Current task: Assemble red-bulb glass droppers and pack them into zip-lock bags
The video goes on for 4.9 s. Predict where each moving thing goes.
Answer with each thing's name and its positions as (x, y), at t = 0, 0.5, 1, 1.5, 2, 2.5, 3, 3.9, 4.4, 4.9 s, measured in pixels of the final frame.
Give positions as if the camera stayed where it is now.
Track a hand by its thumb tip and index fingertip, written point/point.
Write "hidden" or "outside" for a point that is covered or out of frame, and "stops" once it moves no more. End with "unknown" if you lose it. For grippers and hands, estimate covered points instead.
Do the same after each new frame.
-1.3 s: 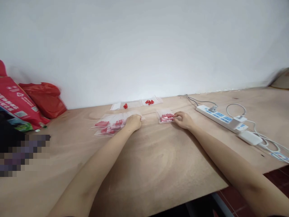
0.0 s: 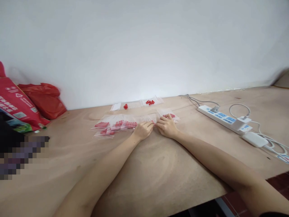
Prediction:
zip-lock bag of red-bulb droppers: (149, 119) (149, 120) (149, 119) (151, 118) (166, 113) stops
zip-lock bag of red-bulb droppers: (131, 122) (131, 122) (131, 122) (132, 124) (139, 124) (147, 123) stops
left hand: (154, 127)/(155, 126) (152, 126)/(153, 126) (141, 124)/(143, 125) (140, 132)/(139, 124) (145, 132)/(146, 126) (142, 132)/(145, 128) (142, 127)/(143, 129) (151, 132)/(150, 128) (150, 128)/(151, 128) (146, 128)/(145, 129)
right hand: (157, 126)/(155, 126) (158, 125)/(156, 125) (159, 121)/(158, 124) (161, 118)/(161, 120) (175, 115)/(176, 117) (154, 134)/(153, 130) (155, 128)/(156, 129) (156, 126)/(154, 127) (154, 127)/(152, 127) (157, 126)/(154, 127)

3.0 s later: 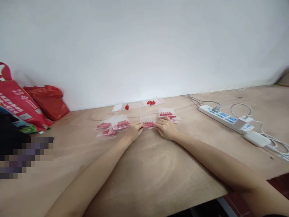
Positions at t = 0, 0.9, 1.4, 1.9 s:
left hand: (143, 127)/(145, 129) (152, 132)/(151, 128) (151, 128)/(152, 128) (147, 128)/(146, 129)

